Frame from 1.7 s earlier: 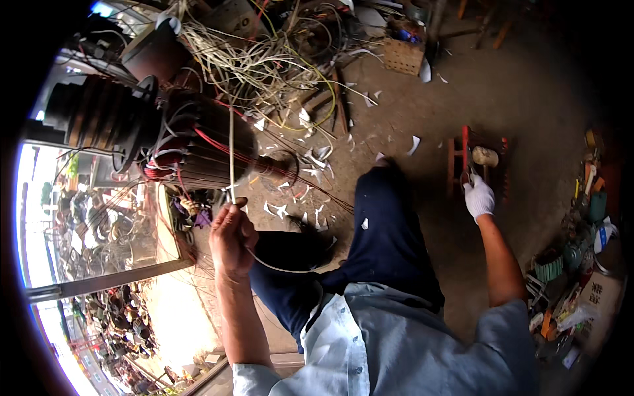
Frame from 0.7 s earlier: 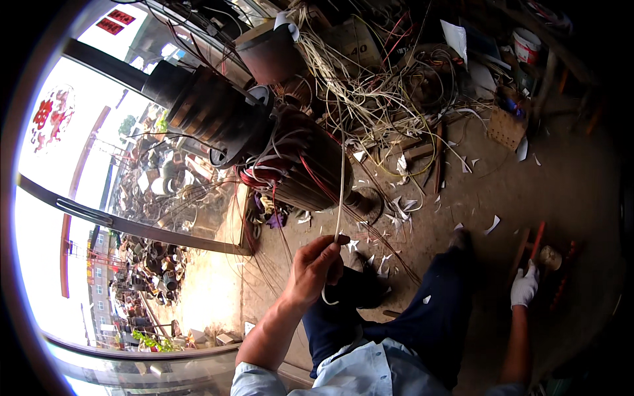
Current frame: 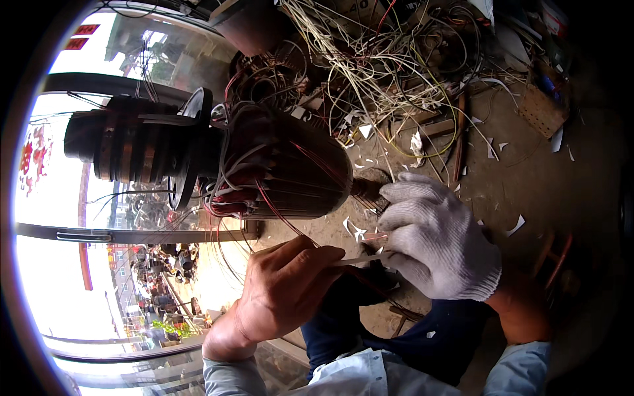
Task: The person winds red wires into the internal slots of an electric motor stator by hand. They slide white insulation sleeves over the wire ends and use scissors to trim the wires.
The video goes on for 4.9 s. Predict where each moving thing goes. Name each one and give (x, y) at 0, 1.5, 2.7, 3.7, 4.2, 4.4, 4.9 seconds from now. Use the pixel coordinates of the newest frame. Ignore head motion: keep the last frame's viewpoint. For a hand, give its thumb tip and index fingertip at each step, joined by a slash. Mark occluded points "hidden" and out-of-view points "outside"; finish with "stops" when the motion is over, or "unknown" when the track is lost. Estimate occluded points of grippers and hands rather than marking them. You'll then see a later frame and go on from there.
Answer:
white insulation sleeve: (365, 258) (269, 74) (347, 73) (420, 126) (358, 144) (342, 144) (324, 136)
metal scissors: hidden hidden hidden (559, 302) (548, 294) (550, 286) (509, 253)
left hand: (333, 270)/(337, 253) (240, 91)/(231, 92) (228, 89)/(227, 90) (412, 124)/(401, 130) (420, 123)/(421, 124) (420, 121)/(423, 123) (416, 125)/(412, 138)
right hand: (394, 256)/(401, 242) (289, 73)/(295, 72) (443, 85)/(444, 83) (456, 143)/(457, 129) (538, 306)/(551, 299) (540, 301)/(554, 289) (494, 246)/(487, 220)

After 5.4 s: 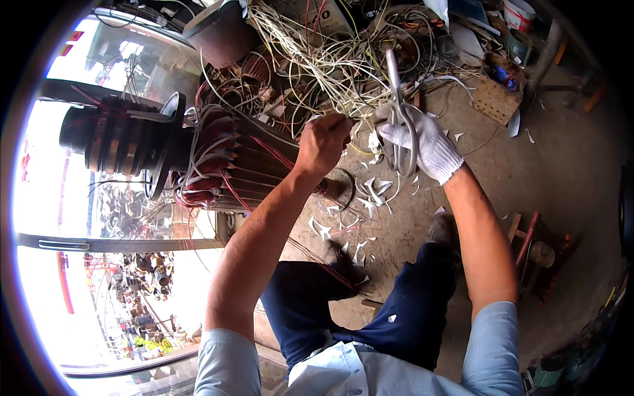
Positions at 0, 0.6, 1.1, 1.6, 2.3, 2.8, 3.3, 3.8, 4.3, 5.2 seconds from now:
white insulation sleeve: (272, 136) (269, 130) (283, 137) (353, 299) (417, 212) (424, 160) (221, 86) (272, 98) (257, 142) (420, 117)
metal scissors: (399, 114) (380, 138) (411, 140) (513, 255) hidden hidden hidden hidden hidden (518, 287)
bundle of red wires: (317, 16) (317, 16) (317, 16) (317, 16) (317, 16) (340, 75) (286, 154) (348, 166) (299, 199) (296, 139)
left hand: (350, 123)/(348, 127) (343, 121)/(347, 128) (350, 120)/(349, 126) outside/(435, 392) (343, 67)/(297, 27) (318, 91)/(319, 95) (295, 148)/(296, 127) (339, 271)/(320, 237) (290, 287)/(271, 260) (312, 145)/(314, 126)
right hand: (382, 127)/(382, 114) (390, 159)/(392, 145) (418, 160)/(424, 146) (516, 260)/(528, 244) (391, 232)/(376, 224) (408, 157)/(394, 153) (215, 97)/(220, 90) (262, 126)/(276, 128) (242, 161)/(254, 168) (411, 117)/(427, 92)

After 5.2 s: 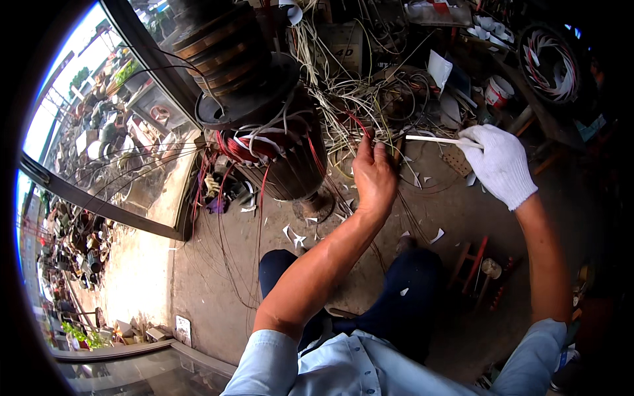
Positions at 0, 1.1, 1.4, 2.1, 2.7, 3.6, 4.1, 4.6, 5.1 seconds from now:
white insulation sleeve: (466, 144) (405, 159) (430, 211) (512, 323) (527, 251) (542, 239) (541, 253) (530, 269) (498, 261)
bundle of red wires: (369, 137) (369, 135) (397, 206) (464, 280) (472, 272) (451, 247) (461, 252) (469, 260) (453, 251)
left hand: (379, 145)/(376, 134) (383, 239)/(373, 209) (377, 227)/(371, 194) (427, 240)/(440, 233) (442, 257)/(446, 228) (421, 243)/(427, 233) (426, 242)/(432, 230) (426, 243)/(430, 234) (416, 235)/(424, 231)
right hand: (466, 142)/(469, 134) (382, 136)/(386, 137) (419, 216)/(422, 212) (554, 287)/(544, 280) (581, 212)/(568, 201) (609, 208)/(604, 204) (459, 223)/(452, 214) (483, 219)/(476, 211) (444, 231)/(436, 224)

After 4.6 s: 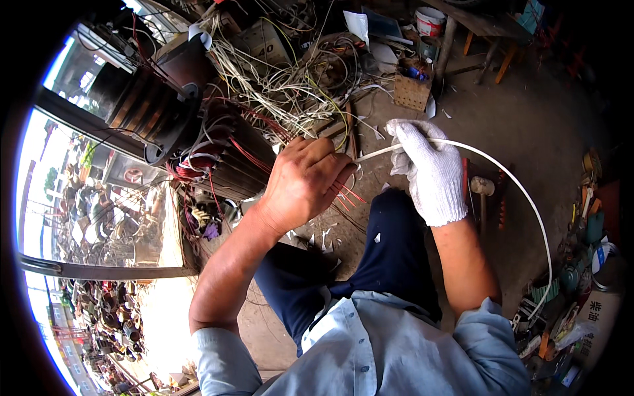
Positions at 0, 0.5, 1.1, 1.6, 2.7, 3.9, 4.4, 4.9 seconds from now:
white insulation sleeve: (485, 156) (442, 163) (458, 146) (466, 149) (472, 154) (468, 157) (475, 127) (472, 146)
bundle of red wires: (307, 158) (310, 163) (335, 115) (340, 117) (334, 117) (333, 109) (322, 87) (335, 100)
left hand: (348, 174)/(344, 165) (342, 173)/(342, 165) (374, 134)/(373, 121) (375, 130)/(369, 119) (380, 137)/(366, 124) (376, 128)/(370, 106) (371, 101)/(368, 82) (379, 120)/(370, 106)
right hand: (400, 128)/(394, 125) (362, 157)/(355, 154) (419, 135)/(415, 122) (418, 136)/(414, 123) (428, 128)/(414, 121) (419, 123)/(411, 115) (396, 95)/(394, 82) (408, 120)/(415, 107)

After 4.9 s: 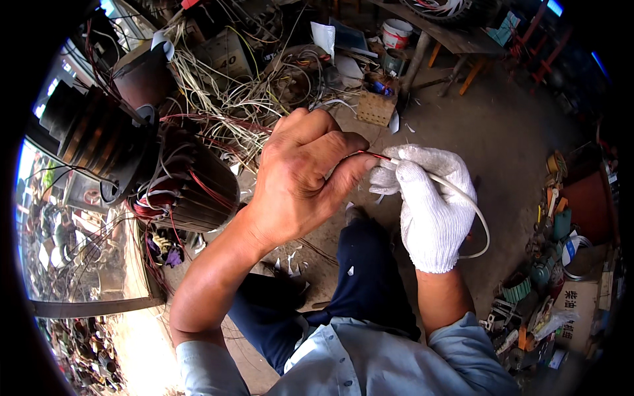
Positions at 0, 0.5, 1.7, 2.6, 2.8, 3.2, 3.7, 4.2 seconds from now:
white insulation sleeve: (468, 200) (463, 200) (393, 204) (397, 234) (396, 230) (379, 206) (364, 194) (340, 186)
bundle of red wires: (317, 142) (316, 141) (263, 118) (270, 165) (282, 152) (253, 147) (247, 136) (224, 135)
left hand: (367, 168)/(358, 151) (364, 163)/(356, 145) (325, 173)/(341, 157) (300, 182)/(310, 164) (270, 161)/(274, 148) (269, 161)/(272, 147) (232, 140)/(237, 124) (231, 141)/(230, 135)
right hand: (400, 168)/(408, 153) (395, 166)/(401, 149) (346, 303)/(340, 286) (337, 206)/(330, 196) (343, 209)/(336, 197) (303, 179)/(308, 178) (317, 185)/(298, 165) (267, 159)/(269, 152)

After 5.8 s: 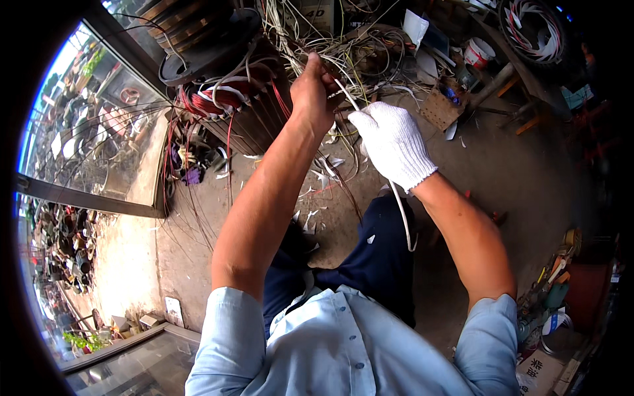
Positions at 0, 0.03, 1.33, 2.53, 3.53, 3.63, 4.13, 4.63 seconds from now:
white insulation sleeve: (390, 180) (387, 179) (410, 196) (374, 143) (366, 160) (369, 162) (360, 160) (358, 158)
bundle of red wires: (322, 67) (324, 70) (351, 93) (314, 63) (319, 70) (313, 63) (306, 59) (303, 59)
left hand: (312, 56)/(329, 64) (317, 63)/(337, 73) (357, 90)/(366, 96) (316, 54)/(328, 66) (323, 62)/(330, 70) (315, 55)/(321, 60) (308, 52)/(320, 57) (306, 51)/(315, 55)
right hand: (352, 116)/(363, 126) (350, 115)/(362, 124) (421, 233)/(420, 235) (366, 144)/(367, 134) (336, 96)/(338, 108) (334, 101)/(338, 113) (323, 91)/(335, 104) (319, 83)/(331, 98)

